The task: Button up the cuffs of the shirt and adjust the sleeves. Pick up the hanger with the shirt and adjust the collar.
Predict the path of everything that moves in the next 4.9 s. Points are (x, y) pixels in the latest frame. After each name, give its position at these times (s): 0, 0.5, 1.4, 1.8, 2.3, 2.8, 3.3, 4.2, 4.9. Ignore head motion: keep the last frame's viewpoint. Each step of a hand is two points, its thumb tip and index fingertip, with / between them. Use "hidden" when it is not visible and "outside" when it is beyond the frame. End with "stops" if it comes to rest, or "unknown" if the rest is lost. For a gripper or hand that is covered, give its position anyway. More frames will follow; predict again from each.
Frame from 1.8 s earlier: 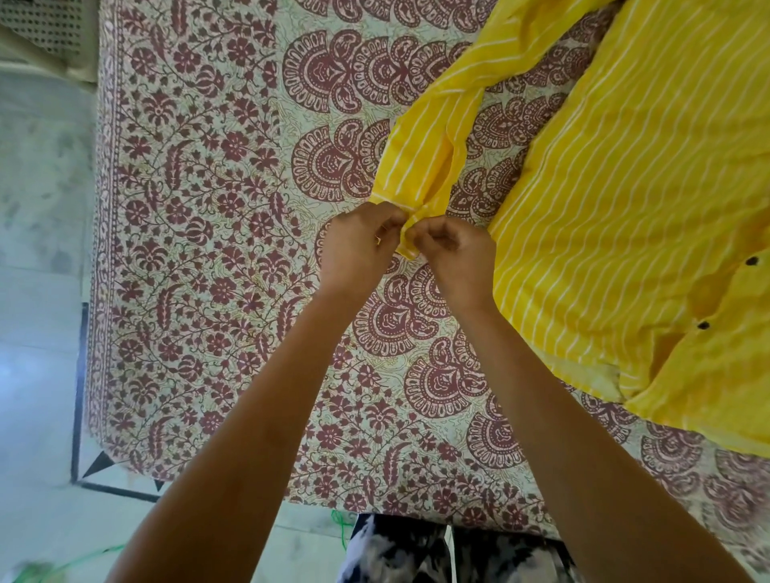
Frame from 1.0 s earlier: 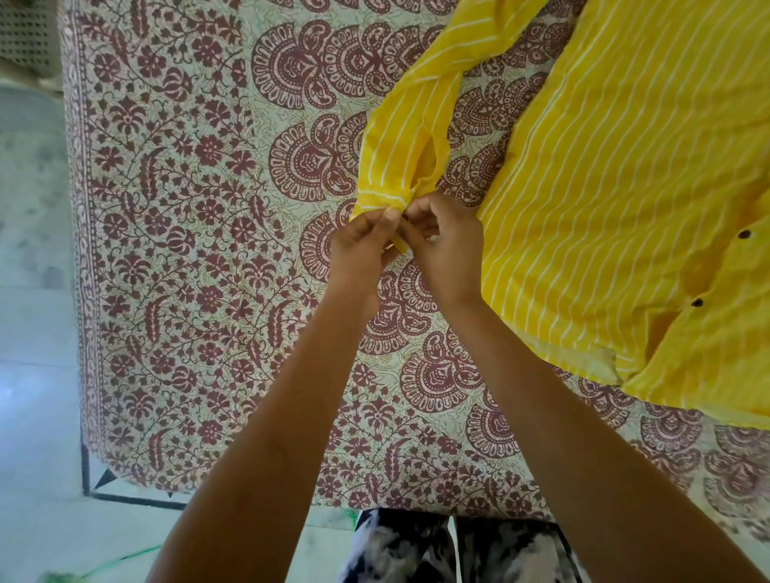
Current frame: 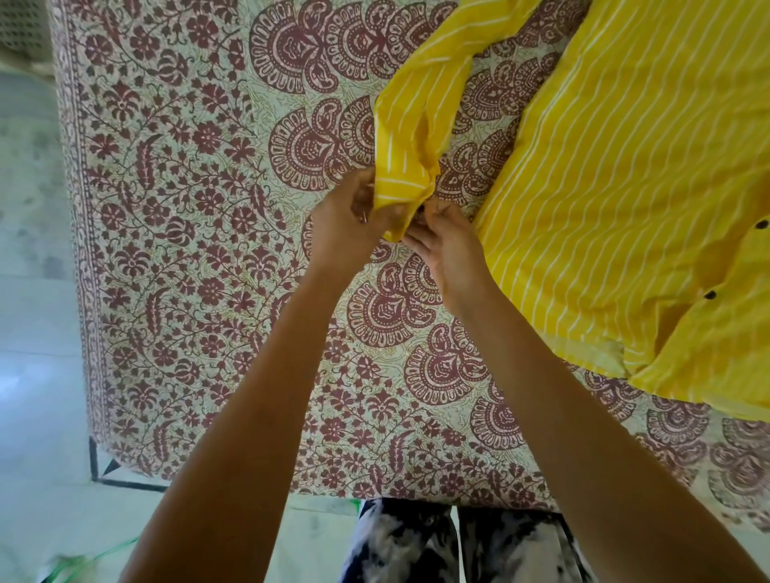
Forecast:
yellow striped shirt: (674, 138) (678, 125) (682, 122) (690, 126) (723, 155) (723, 155) (723, 155) (693, 128) (719, 163)
left hand: (403, 200)/(387, 178) (314, 173)/(351, 179) (243, 148)/(270, 139) (294, 172)/(249, 123) (450, 168)/(423, 105) outside outside outside outside
right hand: (424, 208)/(417, 212) (403, 182)/(394, 172) (328, 200)/(331, 196) (362, 205)/(361, 188) (577, 178)/(569, 150) outside outside outside outside

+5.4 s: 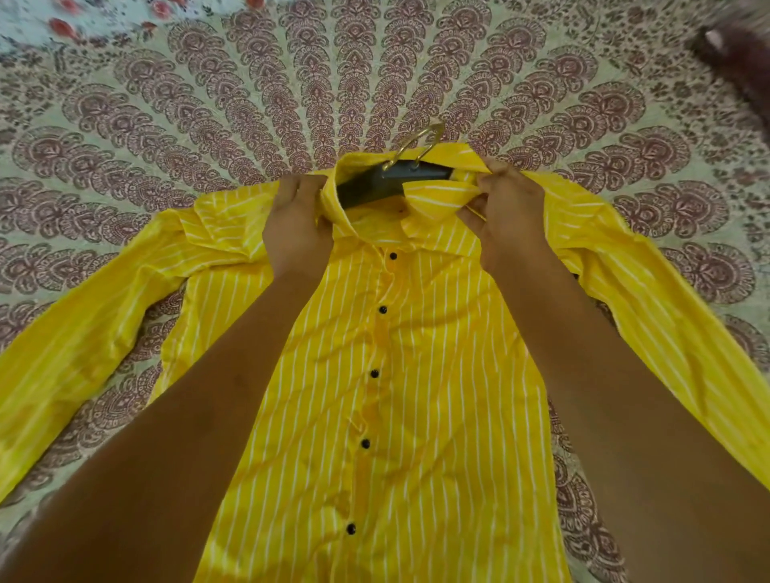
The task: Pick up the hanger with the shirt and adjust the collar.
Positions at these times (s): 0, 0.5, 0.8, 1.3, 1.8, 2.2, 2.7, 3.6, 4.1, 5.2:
black hanger with metal hook: (395, 179) (409, 156) (408, 157) (405, 167) (400, 181) (398, 256) (398, 304) (400, 307) (378, 297) (402, 309)
left hand: (318, 221)/(321, 185) (339, 204)/(340, 167) (353, 181)/(349, 175) (345, 176)/(339, 200) (349, 156)/(344, 173) (337, 156)/(332, 162) (318, 245)/(322, 251) (292, 318)/(289, 301) (307, 337)/(315, 325) (302, 345)/(309, 328)
right hand: (477, 181)/(471, 159) (481, 215)/(478, 204) (487, 178)/(471, 179) (489, 175)/(498, 180) (462, 150)/(471, 161) (457, 155)/(459, 164) (444, 243)/(439, 253) (484, 316)/(472, 319) (378, 331)/(375, 290) (418, 290)/(411, 276)

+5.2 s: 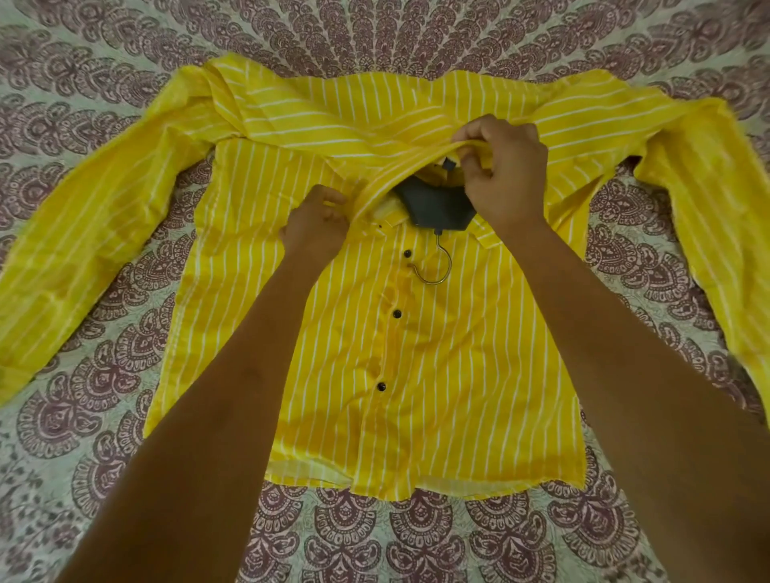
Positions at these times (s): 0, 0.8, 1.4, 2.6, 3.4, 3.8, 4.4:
yellow striped shirt: (401, 274) (399, 276) (404, 276) (421, 299) hidden hidden hidden
black hanger with metal hook: (436, 204) (440, 205) (445, 208) (464, 87) hidden hidden hidden
left hand: (338, 220)/(344, 204) (336, 222)/(321, 209) (331, 233)/(319, 218) (452, 95)/(440, 54) unknown
right hand: (469, 151)/(461, 138) (526, 188)/(541, 172) (506, 208)/(526, 212) (557, 203)/(561, 172) unknown

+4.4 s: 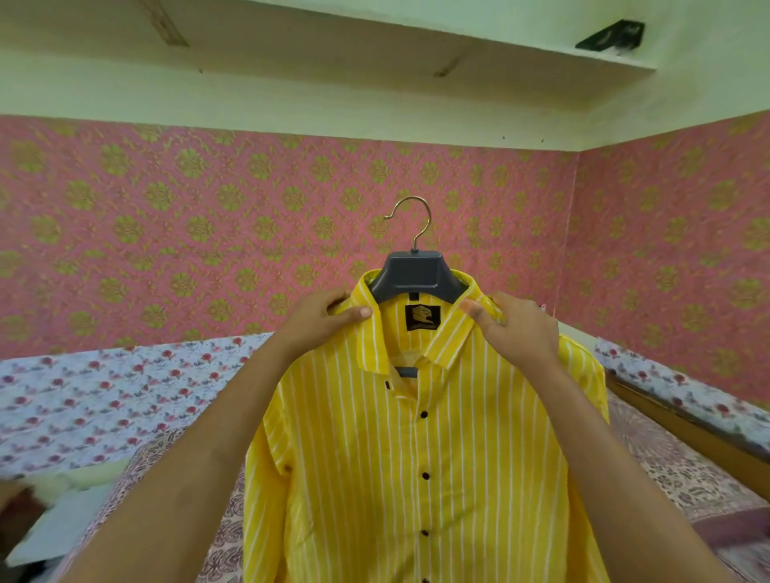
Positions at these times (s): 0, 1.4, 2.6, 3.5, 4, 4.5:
yellow striped shirt: (425, 463) (443, 439) (405, 437) (425, 449) (404, 452) (407, 452)
black hanger with metal hook: (415, 274) (434, 272) (419, 272) (435, 281) (416, 285) (430, 299)
left hand: (372, 307)/(346, 315) (350, 314)/(342, 306) (296, 313)/(297, 306) (292, 326)/(289, 333) (367, 323)/(365, 302) (392, 330)/(375, 315)
right hand: (466, 296)/(491, 304) (462, 309)/(509, 321) (444, 312)/(489, 326) (463, 316)/(511, 331) (447, 318)/(493, 333) (456, 327)/(471, 300)

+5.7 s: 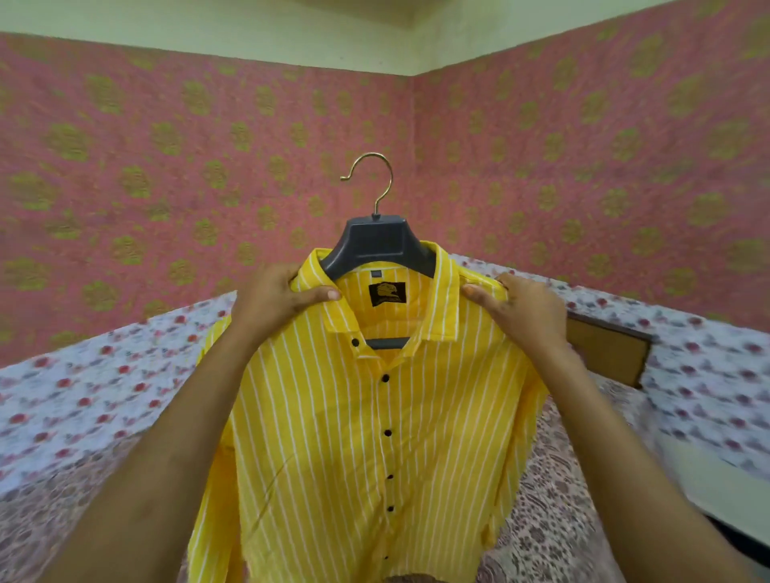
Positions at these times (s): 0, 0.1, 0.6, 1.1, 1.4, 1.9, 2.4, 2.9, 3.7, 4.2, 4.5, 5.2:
yellow striped shirt: (387, 430) (417, 431) (766, 533) outside hidden hidden hidden hidden hidden hidden hidden hidden
black hanger with metal hook: (375, 242) (418, 242) outside hidden hidden hidden hidden hidden hidden hidden hidden hidden
left hand: (339, 291)/(304, 299) (379, 290)/(345, 297) outside/(748, 320) unknown
right hand: (461, 286)/(499, 294) (505, 292)/(542, 307) outside unknown

